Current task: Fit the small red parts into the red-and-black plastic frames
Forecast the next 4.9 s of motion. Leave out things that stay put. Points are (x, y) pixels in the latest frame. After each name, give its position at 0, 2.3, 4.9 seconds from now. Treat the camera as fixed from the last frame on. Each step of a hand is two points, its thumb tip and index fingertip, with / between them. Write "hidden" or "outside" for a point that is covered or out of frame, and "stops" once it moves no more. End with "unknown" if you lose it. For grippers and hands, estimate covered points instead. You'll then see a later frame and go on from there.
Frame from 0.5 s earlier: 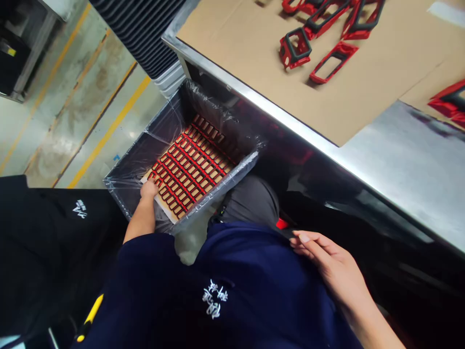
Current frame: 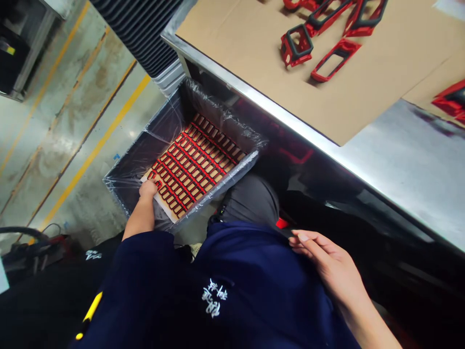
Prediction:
red-and-black plastic frame: hidden outside (295, 260)
left hand: (159, 184)/(156, 182) (288, 201)/(297, 188) (307, 275)/(297, 269)
right hand: (298, 234)/(292, 232) outside (290, 265)/(285, 231)

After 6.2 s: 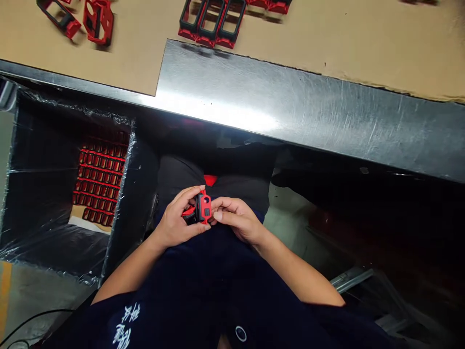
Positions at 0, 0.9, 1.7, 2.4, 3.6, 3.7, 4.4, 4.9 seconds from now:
red-and-black plastic frame: (204, 207) (206, 212) (205, 212) (206, 210) (205, 194) (207, 194) (208, 203) (210, 205)
red-and-black plastic frame: (190, 212) (192, 216) (191, 216) (191, 214) (43, 37) stops
left hand: (211, 225)/(203, 188) (211, 226)/(205, 192) (210, 225)/(203, 194) (212, 224)/(203, 192) (206, 179)/(202, 177) (204, 180)/(202, 175) (202, 208)/(207, 182) (212, 228)/(211, 181)
right hand: (212, 214)/(206, 212) (207, 214)/(205, 211) (203, 206)/(203, 213) (204, 204)/(203, 212) (198, 216)/(203, 207) (198, 215)/(204, 207) (203, 219)/(207, 206) (209, 220)/(208, 208)

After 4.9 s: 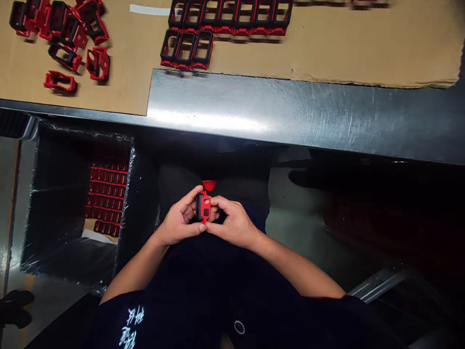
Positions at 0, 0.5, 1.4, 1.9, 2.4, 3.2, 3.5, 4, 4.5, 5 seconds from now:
red-and-black plastic frame: (203, 207) (203, 208) (207, 212) (202, 208) (202, 206) (203, 208) (204, 209) (210, 210) stops
left hand: (206, 229)/(204, 185) (203, 226)/(202, 188) (204, 227)/(202, 188) (210, 221)/(201, 194) (212, 222)/(198, 184) (208, 218)/(186, 187) (205, 217)/(189, 196) (208, 219)/(188, 201) (217, 231)/(188, 190) (219, 230)/(189, 185)
right hand: (205, 222)/(202, 210) (203, 226)/(202, 211) (208, 217)/(209, 214) (206, 218)/(204, 217) (208, 213)/(201, 212) (208, 216)/(204, 200) (201, 220)/(202, 200) (212, 215)/(208, 200) (213, 212)/(202, 206) (220, 213)/(209, 210)

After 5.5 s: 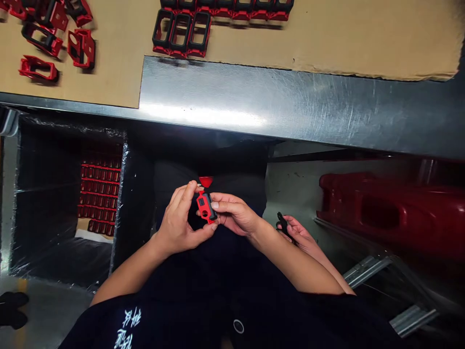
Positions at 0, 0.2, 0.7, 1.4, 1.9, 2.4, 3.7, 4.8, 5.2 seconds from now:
red-and-black plastic frame: (206, 207) (206, 206) (206, 202) (213, 189) (209, 166) (202, 158) (220, 192) (213, 200) (214, 201)
left hand: (214, 222)/(197, 181) (205, 218)/(204, 182) (207, 217)/(204, 183) (215, 208)/(210, 169) (208, 175)/(207, 145) (202, 166)/(198, 140) (221, 212)/(216, 172) (215, 218)/(209, 179) (216, 220)/(212, 179)
right hand: (207, 203)/(201, 204) (211, 203)/(203, 200) (217, 199)/(206, 193) (216, 198)/(210, 193) (222, 170)/(213, 163) (220, 172)/(212, 152) (229, 188)/(221, 184) (219, 197)/(211, 193) (215, 197)/(211, 195)

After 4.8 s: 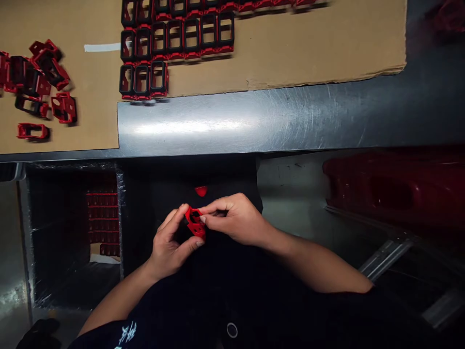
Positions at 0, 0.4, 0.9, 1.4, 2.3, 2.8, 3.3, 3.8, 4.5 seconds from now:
red-and-black plastic frame: (195, 222) (195, 224) (196, 224) (196, 226) (195, 228) (193, 225) (197, 223) (193, 222) (82, 248)
left hand: (201, 238)/(188, 204) (202, 239)/(189, 205) (201, 240)/(189, 206) (202, 243)/(192, 207) (200, 242)/(193, 208) (189, 236)/(191, 202) (192, 231)/(196, 201) (185, 226)/(197, 201) (72, 236)/(75, 235)
right hand: (200, 218)/(193, 216) (196, 219)/(194, 217) (198, 223)/(194, 217) (200, 222)/(190, 215) (196, 215)/(198, 217) (203, 253)/(190, 202) (199, 248)/(191, 204) (194, 247)/(188, 204) (189, 214)/(193, 202)

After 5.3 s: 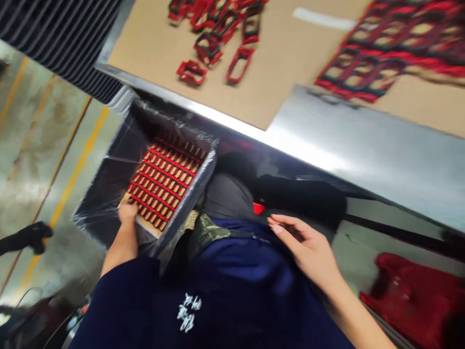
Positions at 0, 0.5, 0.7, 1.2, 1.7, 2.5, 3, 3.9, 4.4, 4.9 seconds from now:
pair of red-and-black plastic frames: hidden outside outside (375, 209) (343, 271) (338, 266) (342, 272) (331, 256) (339, 257) (355, 272)
left hand: (141, 198)/(137, 198) (186, 177)/(181, 169) (245, 204)/(243, 194) (334, 232)/(312, 199) (316, 254)/(311, 244) (321, 278)/(310, 242) (300, 272)/(308, 238) (299, 256)/(290, 221) (316, 272)/(308, 220) (312, 269)/(328, 229)
right hand: (273, 226)/(271, 219) outside outside (357, 228)/(354, 219) (303, 295)/(321, 229) (299, 281)/(317, 228) (359, 271)/(329, 264) (329, 280)/(323, 268) (317, 269)/(319, 270) (347, 277)/(341, 268)

